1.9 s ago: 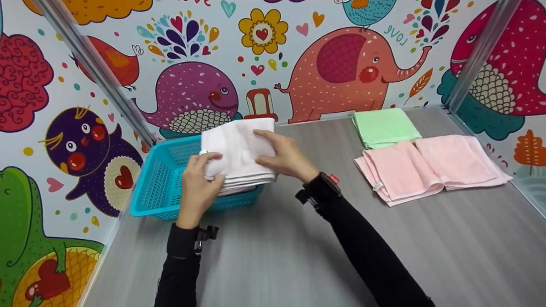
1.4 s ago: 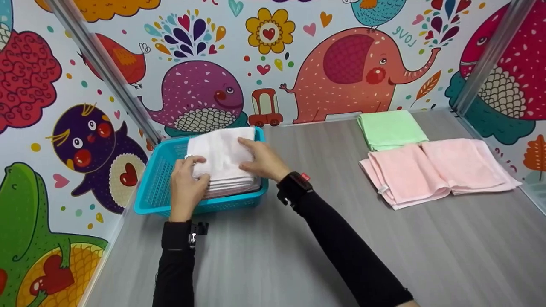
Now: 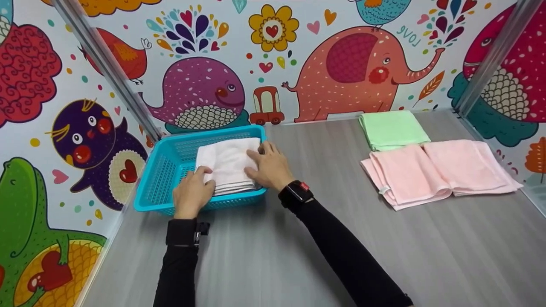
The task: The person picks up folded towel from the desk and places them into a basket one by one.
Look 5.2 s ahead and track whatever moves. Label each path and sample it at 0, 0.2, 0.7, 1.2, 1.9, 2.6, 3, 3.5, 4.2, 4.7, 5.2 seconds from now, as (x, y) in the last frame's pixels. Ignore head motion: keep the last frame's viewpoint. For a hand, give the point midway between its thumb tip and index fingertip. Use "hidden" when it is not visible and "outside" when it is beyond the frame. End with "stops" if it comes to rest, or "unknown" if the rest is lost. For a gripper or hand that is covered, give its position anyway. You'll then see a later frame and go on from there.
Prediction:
white folded towel: (228, 165) (228, 164) (229, 164) (229, 164) (235, 162) (262, 157) stops
pink folded towel with tag: (405, 176) (405, 176) (405, 176) (400, 175) (371, 179) (335, 183) (335, 192) (338, 215) (341, 216) (349, 207) (311, 170)
turquoise plastic basket: (201, 170) (201, 170) (201, 170) (201, 170) (210, 167) (238, 162) stops
left hand: (211, 180) (210, 178) (208, 173) (214, 176) (225, 178) (248, 171) (245, 167) (294, 215) (316, 222) (321, 209) (282, 170)
right hand: (246, 162) (248, 159) (281, 158) (396, 172) (366, 183) (324, 187) (326, 197) (333, 213) (349, 200) (352, 190) (325, 159)

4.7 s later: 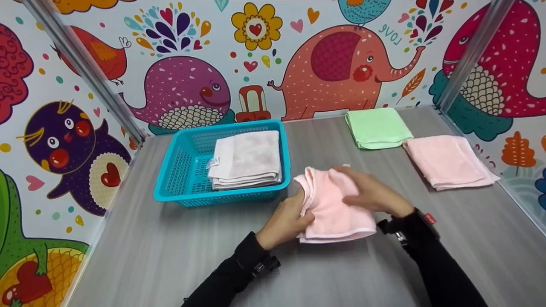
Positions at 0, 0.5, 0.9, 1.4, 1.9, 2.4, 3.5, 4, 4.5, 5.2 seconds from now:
pink folded towel with tag: (335, 205) (297, 170) (235, 155) (190, 160) (194, 169) (196, 170) (201, 173) stops
pink folded towel: (449, 162) (449, 162) (449, 162) (449, 162) (449, 162) (449, 162) (449, 162) (449, 162) (449, 161) (402, 170)
left hand: (308, 207) (268, 170) (215, 161) (175, 167) (185, 178) (192, 181) (195, 176) stops
right hand: (338, 187) (311, 158) (247, 151) (207, 159) (201, 169) (211, 176) (238, 162) (345, 141) (432, 169) (384, 179)

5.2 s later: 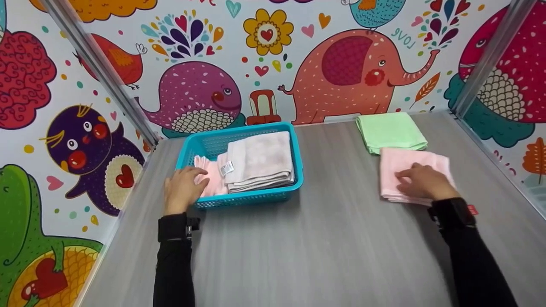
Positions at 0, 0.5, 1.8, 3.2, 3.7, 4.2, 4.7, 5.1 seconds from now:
pink folded towel: (415, 176) (348, 181) (341, 182) (332, 202) (337, 201) (336, 181) (289, 163) (246, 158)
left hand: (207, 180) (207, 179) (225, 164) (313, 216) (320, 211) (318, 198) (274, 179) (229, 167)
right hand: (396, 185) (332, 195) (323, 195) (343, 199) (348, 190) (351, 173) (304, 157) (257, 149)

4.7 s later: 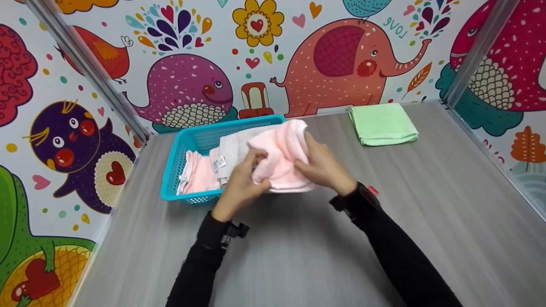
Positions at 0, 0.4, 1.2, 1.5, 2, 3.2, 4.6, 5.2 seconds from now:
pink folded towel: (282, 157) (237, 151) (198, 162) stops
green folded towel: (383, 124) (383, 124) (383, 124) (383, 124) (383, 124) (383, 124) (347, 128) (321, 135)
left hand: (267, 173) (221, 162) (184, 175) (187, 181) (191, 178) (196, 174) stops
right hand: (297, 150) (249, 143) (206, 174) (210, 179) (218, 178) (245, 154) (337, 147) (311, 154)

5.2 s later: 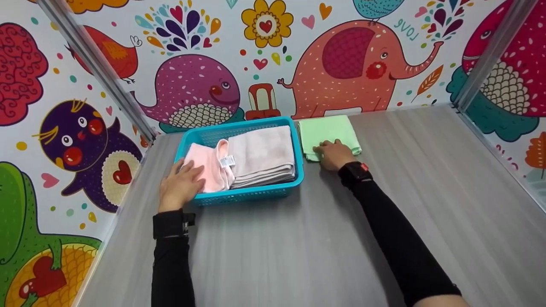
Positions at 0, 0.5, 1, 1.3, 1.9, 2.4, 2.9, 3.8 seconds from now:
green folded towel: (329, 137) (332, 154) (336, 176) (337, 187) (339, 189) (338, 190) (335, 192) (332, 198)
right hand: (318, 156) (323, 174) (328, 200) (332, 210) (350, 177) (353, 181) (345, 187) (339, 195)

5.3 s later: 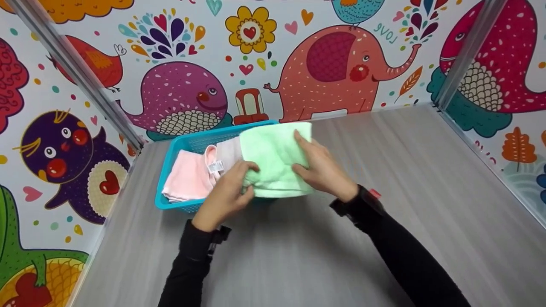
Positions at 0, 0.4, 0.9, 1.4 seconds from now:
green folded towel: (276, 159) (223, 158) (186, 168) (194, 172)
left hand: (255, 182) (203, 180) (170, 189) (178, 186)
right hand: (293, 152) (238, 152) (198, 170) (210, 178)

